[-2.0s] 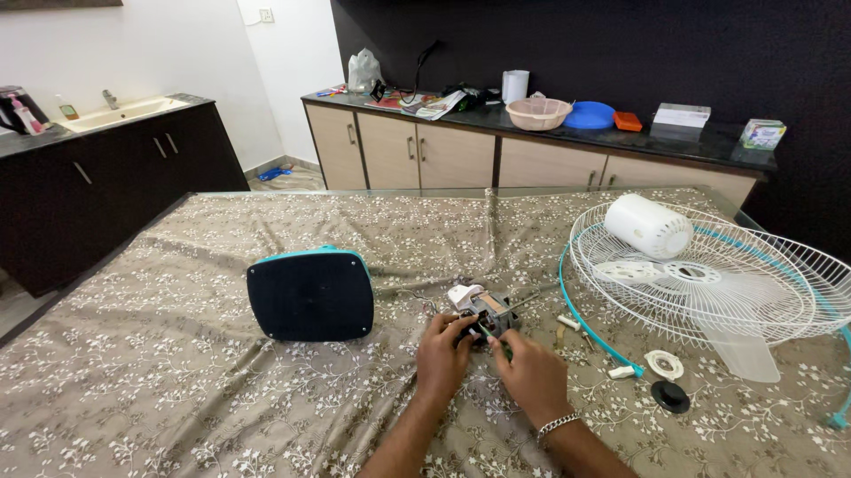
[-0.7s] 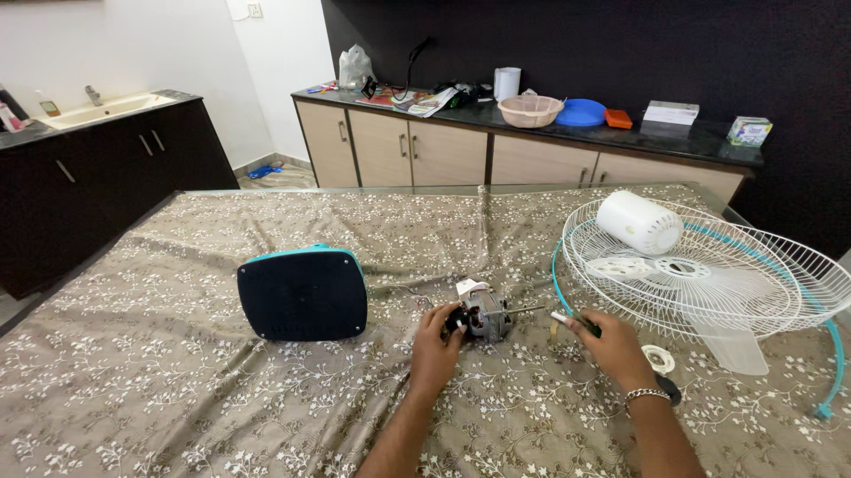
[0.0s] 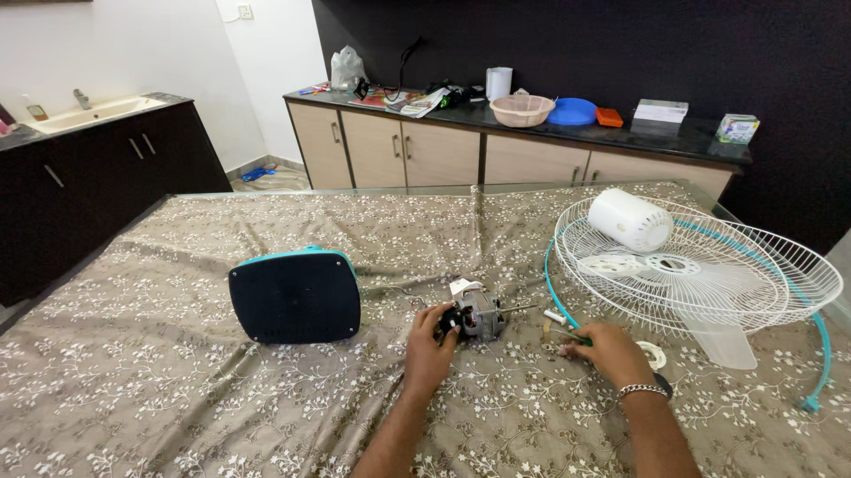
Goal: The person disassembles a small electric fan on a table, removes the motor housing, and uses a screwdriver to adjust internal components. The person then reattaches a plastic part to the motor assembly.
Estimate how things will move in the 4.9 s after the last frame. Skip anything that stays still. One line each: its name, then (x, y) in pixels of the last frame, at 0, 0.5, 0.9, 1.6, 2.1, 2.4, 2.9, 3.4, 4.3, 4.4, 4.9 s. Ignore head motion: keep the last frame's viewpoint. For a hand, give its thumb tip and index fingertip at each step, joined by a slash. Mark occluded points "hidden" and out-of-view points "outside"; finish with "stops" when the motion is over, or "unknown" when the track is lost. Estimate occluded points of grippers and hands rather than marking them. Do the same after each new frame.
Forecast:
green-handled screwdriver: (580, 339) (579, 325) (548, 334) (493, 341) (477, 344) (477, 345) (477, 344) (492, 341) (506, 338) (502, 341) (498, 339)
left hand: (457, 329)/(450, 304) (454, 330)/(450, 305) (451, 335)/(449, 305) (453, 348)/(456, 312) (452, 349)/(460, 311) (455, 349)/(462, 311) (457, 345)/(462, 311) (465, 345)/(459, 307) (467, 351)/(466, 312) (467, 349)/(465, 310) (458, 346)/(461, 310)
right hand: (565, 350)/(568, 342) (569, 312)/(558, 308) (543, 316)/(530, 311) (475, 344)/(474, 341) (466, 348)/(464, 344) (464, 345)/(463, 339) (464, 344)/(469, 339) (482, 338)/(481, 325) (500, 342)/(510, 323) (497, 343)/(505, 324) (484, 341)/(491, 328)

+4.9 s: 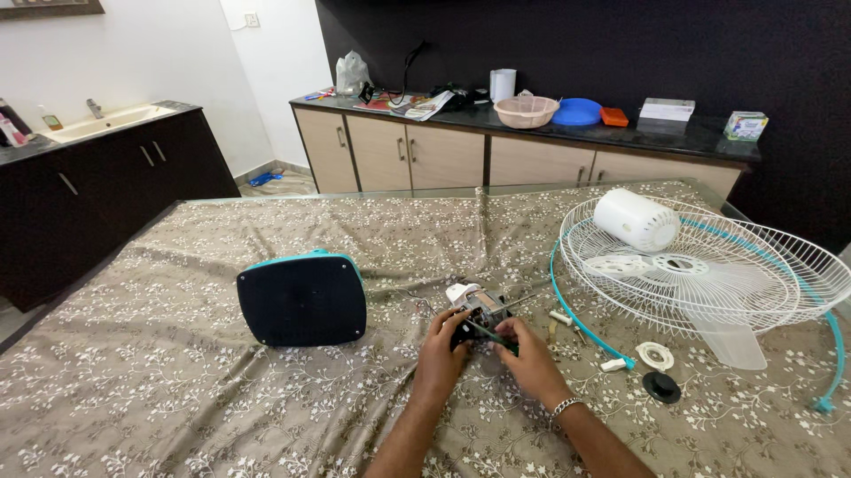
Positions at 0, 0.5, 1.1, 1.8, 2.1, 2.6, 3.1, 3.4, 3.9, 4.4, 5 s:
green-handled screwdriver: (504, 341) (495, 348) (491, 357) (483, 351) (484, 360) stops
right hand: (490, 344)/(497, 331) (486, 354)/(488, 346) (483, 363)/(492, 356) (480, 355)/(486, 346) (478, 364)/(478, 344) (482, 370)/(485, 355) (481, 370)/(483, 350) (481, 373)/(482, 352) (478, 363)/(485, 356) (481, 365)/(495, 358) (481, 363)/(495, 360)

